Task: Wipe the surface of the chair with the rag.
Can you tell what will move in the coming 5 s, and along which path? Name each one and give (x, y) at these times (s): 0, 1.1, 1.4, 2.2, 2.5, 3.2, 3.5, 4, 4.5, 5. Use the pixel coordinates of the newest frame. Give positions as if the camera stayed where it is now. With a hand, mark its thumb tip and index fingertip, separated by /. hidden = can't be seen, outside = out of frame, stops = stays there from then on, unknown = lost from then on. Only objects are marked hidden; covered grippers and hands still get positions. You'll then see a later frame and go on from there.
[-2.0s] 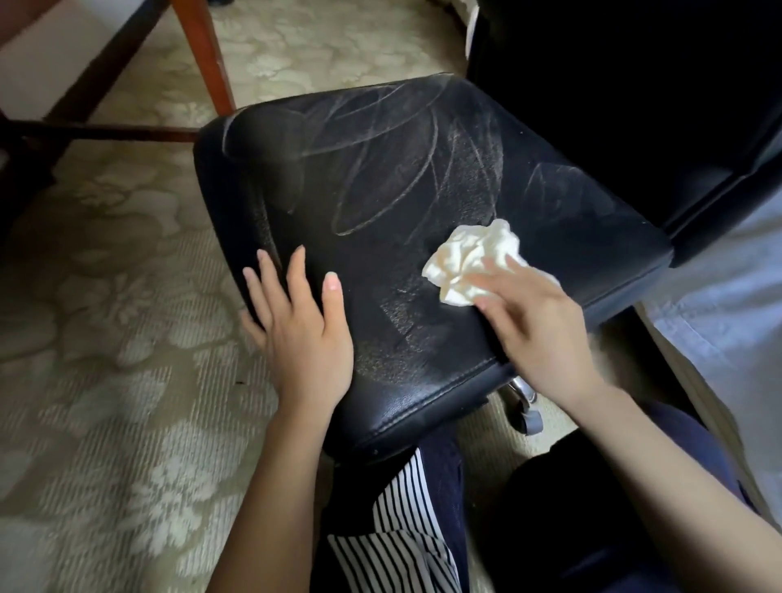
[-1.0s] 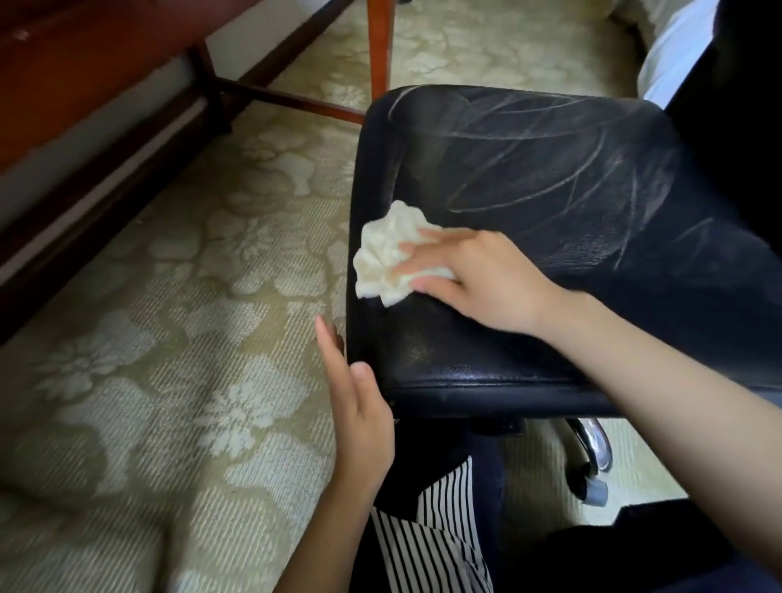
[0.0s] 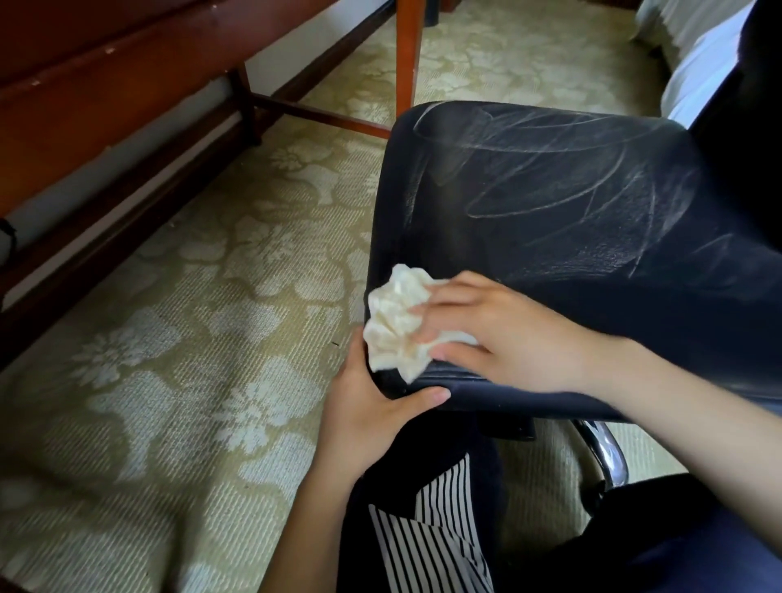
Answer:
white rag: (406, 322) (489, 307) (567, 229) (573, 252) (728, 245) (571, 254) (708, 260) outside (771, 238) outside
black leather swivel chair: (605, 257) (646, 261) (646, 249) (638, 243) (629, 249) (635, 249) (638, 251) (615, 242) (603, 244) (614, 241)
left hand: (448, 397)/(392, 321) (506, 241)/(420, 187) (578, 268)/(514, 169) (572, 295)/(515, 180) (568, 298)/(521, 194) (572, 295)/(541, 199) (591, 294)/(552, 216) (699, 350)/(708, 253) (693, 355)/(696, 259) (712, 350)/(700, 258)
right hand: (432, 348)/(414, 343) (513, 339)/(494, 323) (576, 248)/(567, 244) (579, 279)/(570, 280) (729, 258)/(735, 258) (585, 280)/(565, 268) (720, 285)/(707, 265) outside outside/(764, 242) outside

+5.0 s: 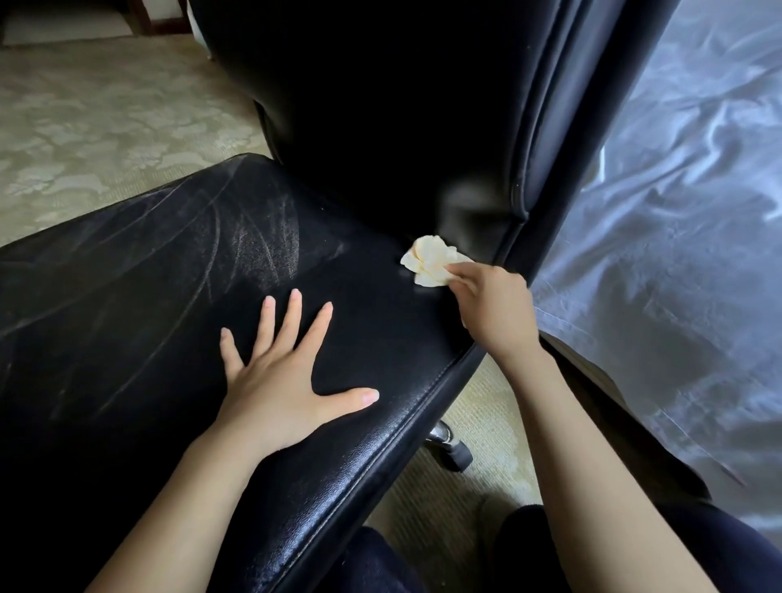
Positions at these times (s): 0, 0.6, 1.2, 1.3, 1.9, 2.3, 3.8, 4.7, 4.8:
white rag: (435, 262) (393, 240) (421, 258) (433, 266) (450, 338) (412, 329) (185, 285) (187, 279) (175, 288)
black leather swivel chair: (238, 348) (238, 351) (239, 348) (237, 349) (240, 355) (231, 359) (260, 340) (247, 342) (241, 346)
left hand: (377, 389)/(327, 293) (371, 393)/(328, 296) (371, 392)/(326, 295) (369, 395)/(325, 296) (366, 401)/(327, 299) (365, 403)/(325, 302) (127, 437)/outside (134, 436)/outside (139, 436)/outside
right hand: (452, 275)/(444, 261) (413, 251)/(401, 247) (439, 270)/(425, 257) (451, 280)/(439, 266) (452, 390)/(441, 358) (433, 351)/(415, 339) (218, 301)/(168, 302) (223, 293)/(180, 290) (213, 302)/(163, 303)

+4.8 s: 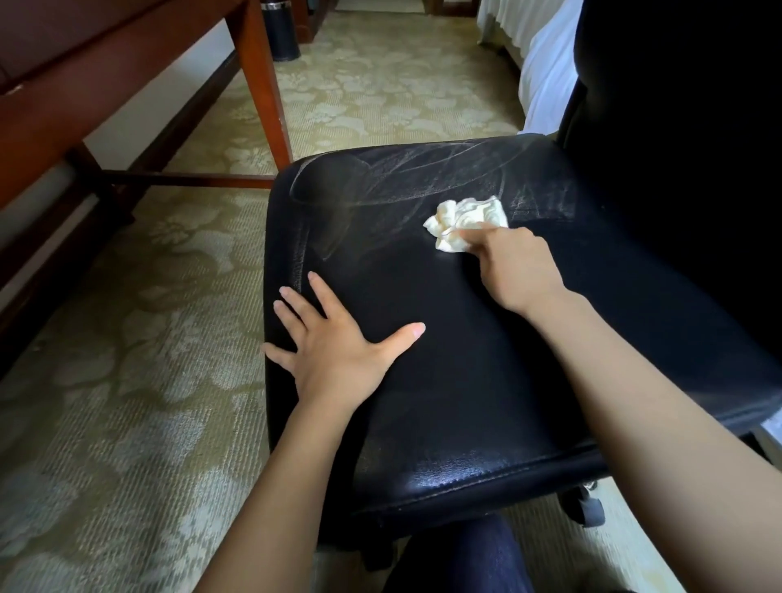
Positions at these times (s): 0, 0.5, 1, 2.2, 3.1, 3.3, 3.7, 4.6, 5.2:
white rag: (466, 224) (382, 296) (269, 339) (272, 278) (301, 255) (264, 253) (295, 352) (323, 230) (397, 309)
black leather swivel chair: (519, 291) (503, 304) (496, 308) (501, 302) (495, 305) (491, 312) (494, 309) (504, 301) (516, 294)
left hand: (420, 319)/(304, 270) (403, 374)/(265, 335) (411, 393)/(239, 355) (400, 387)/(274, 350) (404, 390)/(269, 353) (351, 384)/(237, 365) (280, 405)/(224, 371) (373, 393)/(273, 341) (363, 289)/(303, 227)
right hand: (488, 247)/(449, 232) (436, 324)/(377, 339) (301, 333)/(269, 356) (305, 283)/(268, 292) (331, 255)/(292, 260) (290, 263)/(261, 273) (329, 378)/(293, 403) (349, 261)/(334, 256) (450, 313)/(398, 325)

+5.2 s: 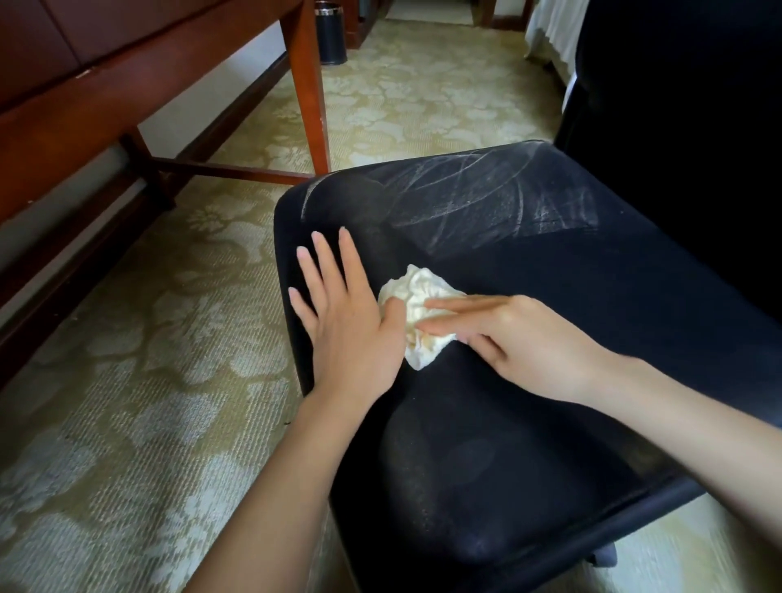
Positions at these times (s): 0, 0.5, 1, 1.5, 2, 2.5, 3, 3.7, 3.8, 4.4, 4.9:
white rag: (419, 314) (435, 209) (431, 276) (309, 336) (291, 343) (299, 347) (237, 300) (349, 352) (324, 358) (258, 341) (360, 348)
black leather swivel chair: (544, 312) (539, 317) (548, 314) (530, 316) (524, 314) (522, 311) (519, 317) (520, 326) (523, 329) (545, 311) (555, 301)
left hand: (387, 291)/(334, 224) (423, 311)/(366, 254) (479, 358)/(401, 296) (400, 407)/(266, 384) (395, 404)/(291, 357) (395, 405)/(302, 356) (396, 408)/(303, 360) (422, 431)/(302, 383) (437, 436)/(311, 387) (402, 399)/(252, 380) (397, 397)/(258, 376)
right hand: (472, 324)/(418, 331) (461, 236)/(422, 218) (478, 306)/(419, 297) (346, 347)/(304, 359) (327, 364)/(291, 371) (329, 358)/(293, 361) (247, 313)/(242, 312) (411, 382)/(345, 380) (398, 381)/(330, 386) (303, 349)/(239, 352) (411, 370)/(344, 359)

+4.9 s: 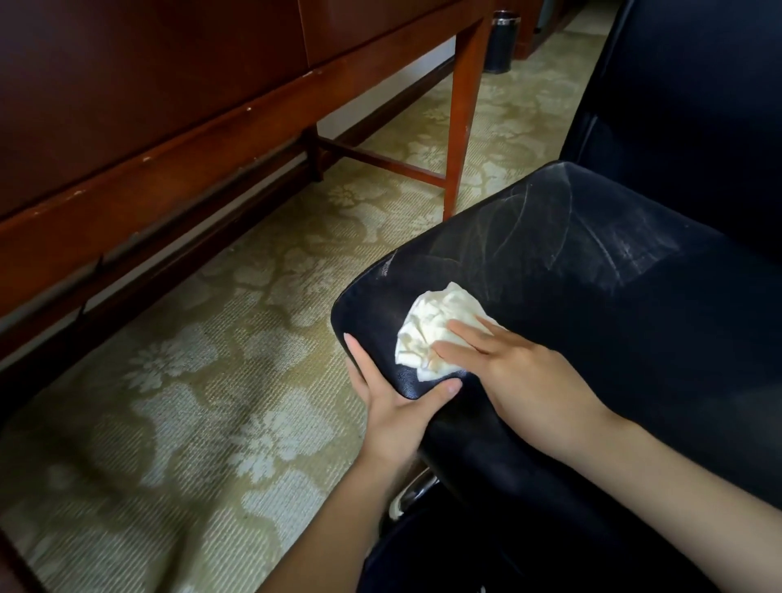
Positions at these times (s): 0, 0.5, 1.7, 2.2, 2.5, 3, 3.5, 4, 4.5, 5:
white rag: (441, 330) (377, 269) (404, 281) (424, 281) (385, 248) (411, 323) (485, 317) (413, 280) (547, 343) (445, 262)
black leather swivel chair: (648, 348) (650, 352) (622, 362) (629, 361) (623, 364) (634, 368) (641, 362) (650, 359) (661, 355) (633, 344)
left hand: (459, 385)/(354, 327) (457, 383)/(353, 326) (452, 377)/(354, 319) (452, 378)/(353, 324) (453, 385)/(351, 336) (482, 410)/(351, 364) (493, 436)/(358, 395) (496, 439)/(359, 393) (434, 315)/(352, 264) (440, 301)/(386, 253)
right hand: (479, 364)/(425, 334) (414, 277)/(367, 266) (438, 313)/(393, 292) (453, 299)/(407, 276) (406, 262)/(381, 245) (445, 365)/(403, 335) (526, 345)/(468, 319) (452, 299)/(408, 281) (594, 388)/(541, 359) (468, 280)/(424, 268)

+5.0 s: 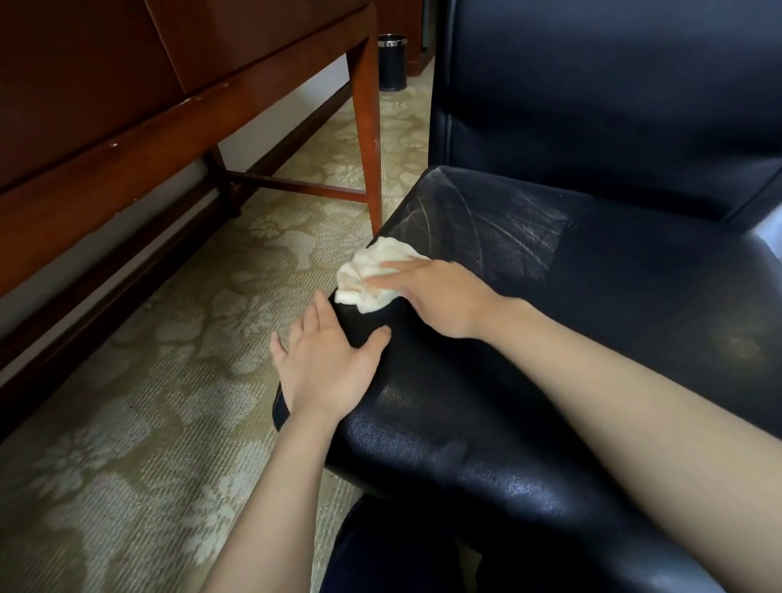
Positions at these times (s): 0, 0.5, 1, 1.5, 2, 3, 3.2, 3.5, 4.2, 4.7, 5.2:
white rag: (376, 274) (445, 306) (430, 271) (410, 249) (476, 345) (459, 299) (535, 323) (731, 311) (598, 329) (589, 271) (429, 302)
black leather swivel chair: (568, 318) (570, 312) (573, 317) (567, 317) (568, 319) (584, 320) (586, 318) (577, 318) (579, 320) (591, 323) (589, 326)
left hand: (380, 316)/(314, 277) (387, 316)/(314, 279) (388, 318)/(316, 280) (389, 318)/(317, 282) (394, 327)/(318, 293) (393, 330)/(322, 294) (450, 329)/(384, 269) (512, 349)/(439, 283) (531, 358)/(450, 298) (517, 375)/(437, 300) (454, 367)/(344, 305)
right hand: (404, 288)/(357, 285) (472, 336)/(444, 327) (455, 288)/(416, 275) (439, 273)/(401, 256) (516, 367)/(474, 347) (495, 326)/(458, 310) (577, 354)/(529, 331) (754, 341)/(709, 314) (628, 346)/(581, 324) (618, 297)/(573, 278) (442, 325)/(406, 297)

